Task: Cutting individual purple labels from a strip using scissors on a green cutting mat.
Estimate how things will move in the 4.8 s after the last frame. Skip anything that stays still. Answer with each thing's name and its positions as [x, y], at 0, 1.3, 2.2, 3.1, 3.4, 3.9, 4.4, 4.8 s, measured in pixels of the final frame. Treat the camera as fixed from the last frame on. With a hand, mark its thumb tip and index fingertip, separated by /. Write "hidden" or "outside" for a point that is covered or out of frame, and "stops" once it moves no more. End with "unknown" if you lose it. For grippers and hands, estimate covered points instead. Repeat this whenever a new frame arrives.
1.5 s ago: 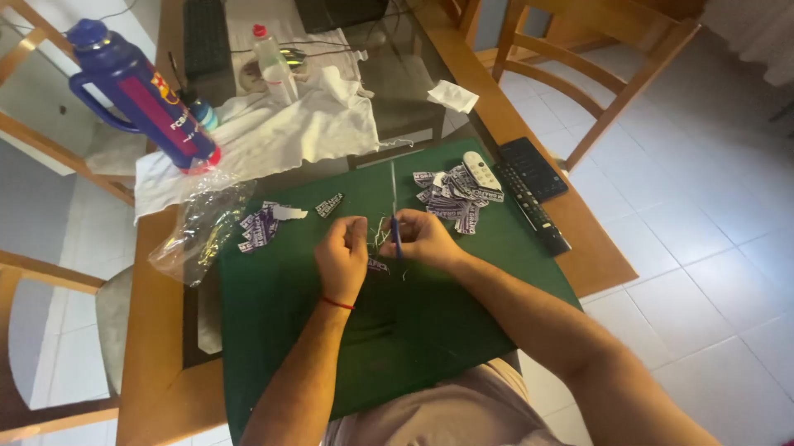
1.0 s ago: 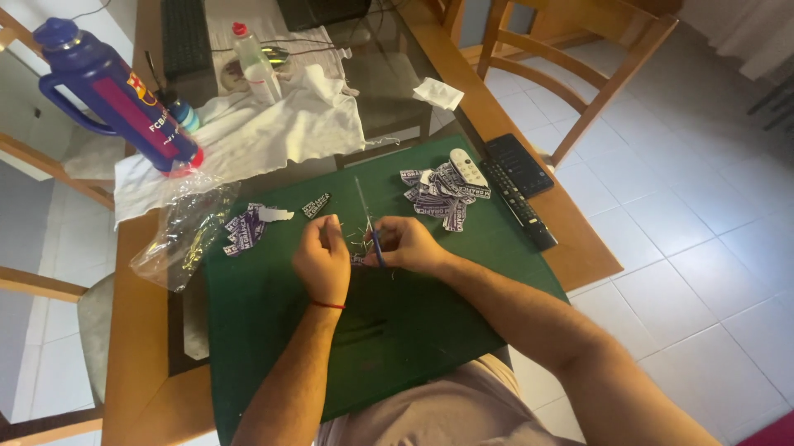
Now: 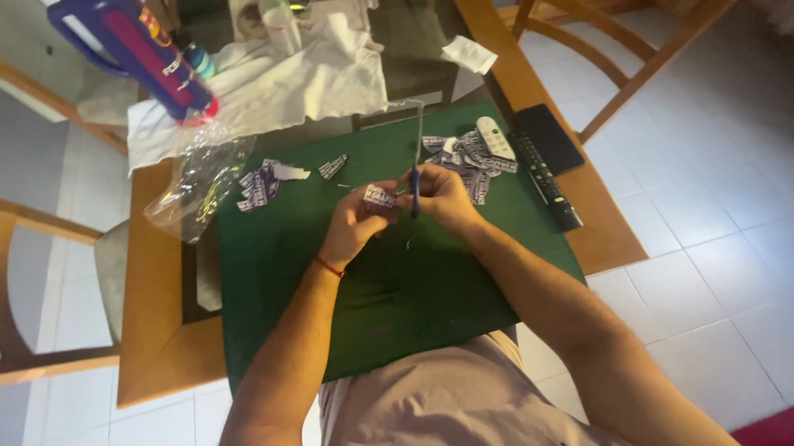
blue-handled scissors: [416, 170] [384, 206] stops
purple printed label: [380, 197] [331, 184] [340, 185] [338, 184] [337, 185] [336, 185] [341, 186] [342, 187]
left hand: [391, 221]/[397, 189] [349, 179]/[354, 184] [357, 180]/[358, 184] [358, 181]/[359, 185] [360, 181]/[359, 185] [363, 188]/[364, 192] stops
right hand: [393, 204]/[399, 178] [387, 234]/[378, 222] [386, 236]/[377, 219] [386, 235]/[379, 222] [385, 235]/[380, 222] [394, 236]/[384, 226] stops

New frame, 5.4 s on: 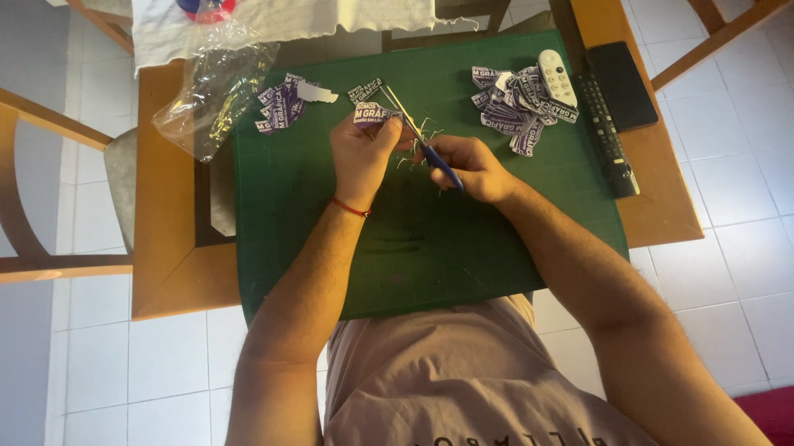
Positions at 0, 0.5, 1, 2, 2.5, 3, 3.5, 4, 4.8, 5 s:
blue-handled scissors: [422, 141] [427, 139] [437, 134] [427, 136] stops
purple printed label: [377, 115] [372, 113] [368, 118] [379, 100] [392, 91] [393, 90] [393, 90] [394, 91] [393, 87] [398, 83]
left hand: [402, 120]/[399, 123] [399, 118]/[398, 121] [403, 119]/[393, 121] [389, 105]/[391, 99] [401, 115]/[385, 95] [404, 116]/[389, 96] [401, 115]/[391, 98] [402, 115]/[390, 98] [400, 115]/[390, 97] [409, 114]/[407, 106]
right hand: [429, 176]/[417, 163] [431, 174]/[421, 160] [473, 151]/[435, 165] [426, 170]/[418, 153] [425, 169]/[416, 158] [422, 167]/[413, 157] [430, 167]/[415, 154] stops

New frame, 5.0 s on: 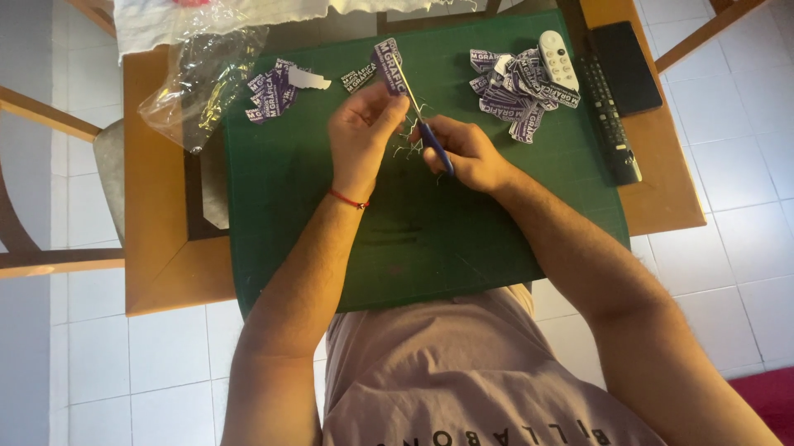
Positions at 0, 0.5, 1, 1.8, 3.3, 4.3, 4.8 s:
purple printed label: [392, 67] [404, 70] [412, 76] [376, 62] [411, 76] stops
left hand: [404, 101]/[402, 92] [396, 99]/[399, 102] [401, 105]/[403, 109] [369, 89]/[370, 98] [400, 105]/[402, 111] stops
right hand: [426, 154]/[412, 141] [421, 159]/[411, 151] [425, 159]/[412, 149] [440, 169]/[418, 154] [433, 158]/[421, 150] stops

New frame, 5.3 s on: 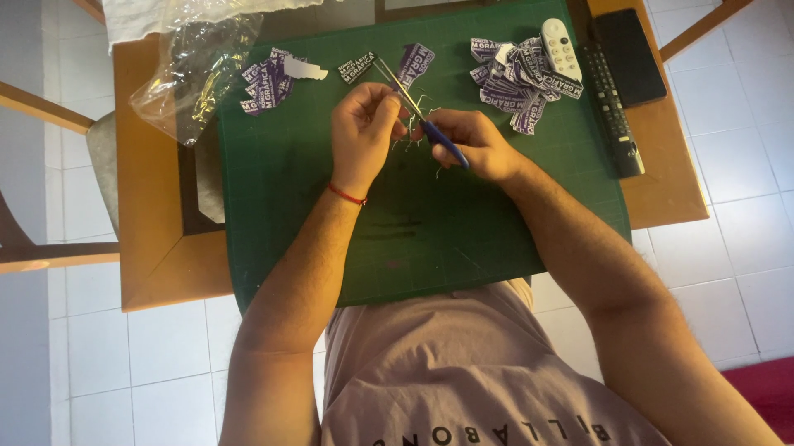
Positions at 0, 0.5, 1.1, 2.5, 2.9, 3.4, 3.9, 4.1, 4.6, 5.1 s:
purple printed label: [413, 66] [411, 66] [416, 67] [393, 81] [393, 81] [395, 81] [388, 76] [390, 68] stops

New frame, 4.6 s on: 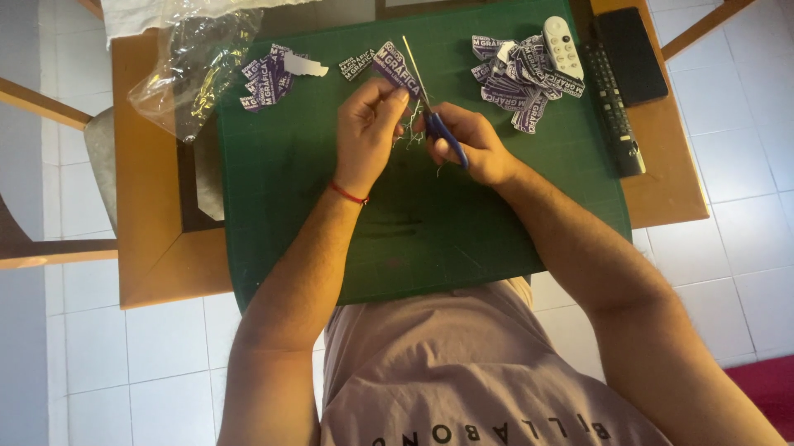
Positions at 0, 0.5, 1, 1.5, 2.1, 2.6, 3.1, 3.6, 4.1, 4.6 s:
purple printed label: [397, 68] [397, 69] [397, 72] [396, 74] [395, 77] [401, 80] [399, 79] [400, 77] [399, 81] [402, 84]
left hand: [403, 96]/[406, 107] [400, 96]/[402, 111] [400, 97]/[397, 115] [397, 99]/[390, 119] [394, 101]/[387, 121] [399, 104]/[392, 124] [398, 105]/[392, 122] [394, 95]/[398, 101] [404, 97]/[404, 108] [411, 99]/[411, 105]
right hand: [438, 144]/[418, 131] [440, 148]/[420, 134] [442, 148]/[420, 135] [443, 149]/[423, 141] [443, 151]/[425, 145] [446, 152]/[423, 144] [445, 152]/[424, 146] [447, 150]/[426, 143] [447, 146]/[426, 136] [445, 143]/[423, 132]

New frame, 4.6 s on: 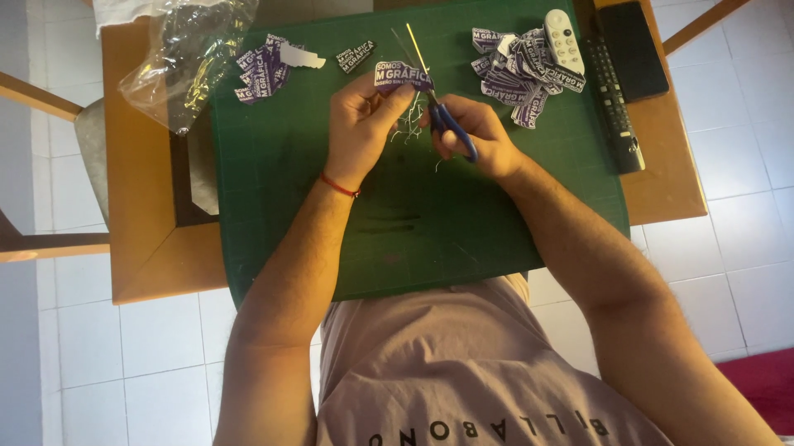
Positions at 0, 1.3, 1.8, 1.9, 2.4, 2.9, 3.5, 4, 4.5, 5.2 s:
left hand: [410, 91]/[410, 97] [395, 82]/[397, 100] [395, 81]/[392, 102] [394, 81]/[392, 101] [395, 80]/[396, 96] [408, 87]/[407, 108] [404, 87]/[406, 106] [402, 86]/[400, 101] [405, 86]/[407, 96] [407, 87]/[408, 98]

